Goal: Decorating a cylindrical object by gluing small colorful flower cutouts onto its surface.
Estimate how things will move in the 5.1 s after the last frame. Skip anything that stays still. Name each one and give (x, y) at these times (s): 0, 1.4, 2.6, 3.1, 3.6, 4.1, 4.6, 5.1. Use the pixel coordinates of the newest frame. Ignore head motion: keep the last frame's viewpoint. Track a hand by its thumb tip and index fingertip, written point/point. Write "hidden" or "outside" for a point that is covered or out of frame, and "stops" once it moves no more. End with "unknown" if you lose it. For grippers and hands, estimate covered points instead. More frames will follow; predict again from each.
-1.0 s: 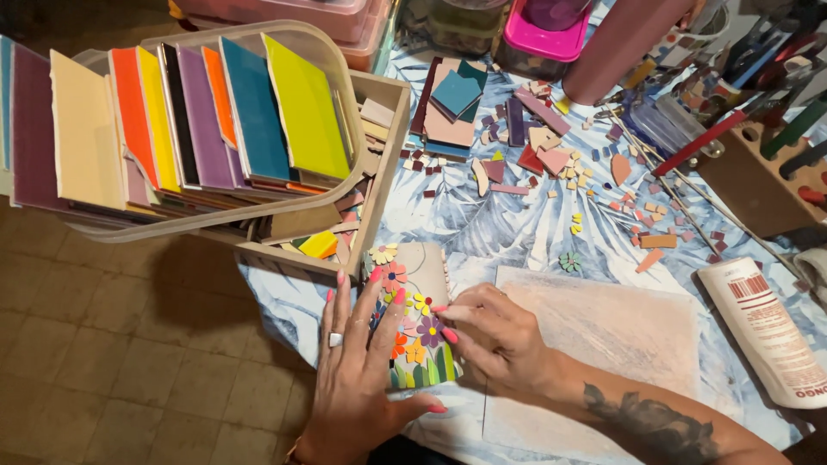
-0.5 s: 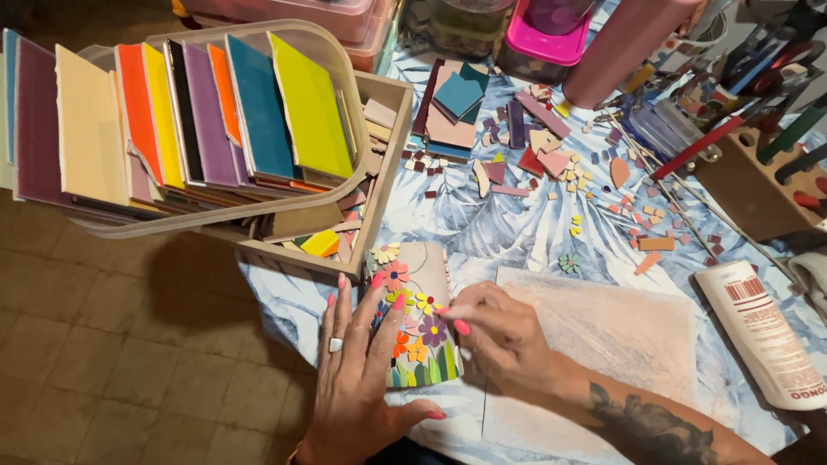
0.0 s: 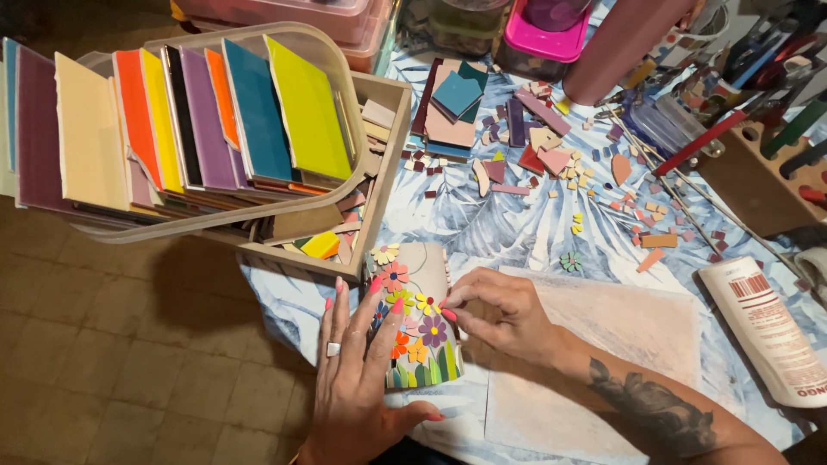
left hand: (440, 419)/(398, 315) (448, 418)/(412, 328) (466, 406)/(440, 317) (466, 409)/(440, 315) (463, 405)/(441, 318) (437, 423)/(408, 335) (430, 423)/(401, 335) (433, 425)/(401, 336)

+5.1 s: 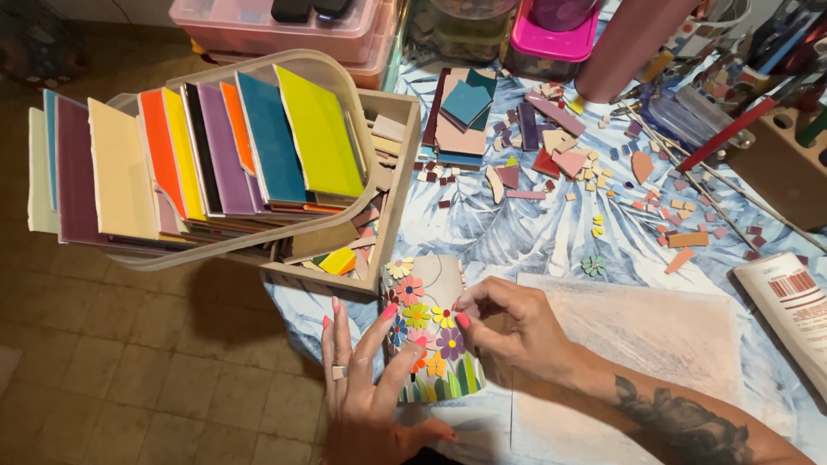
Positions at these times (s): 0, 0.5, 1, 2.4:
left hand: (453, 439)/(418, 349) (450, 438)/(418, 348) (415, 435)/(372, 345) outside
right hand: (467, 322)/(459, 308) (464, 328)/(457, 316) (512, 289)/(502, 282) (632, 266)/(625, 264)

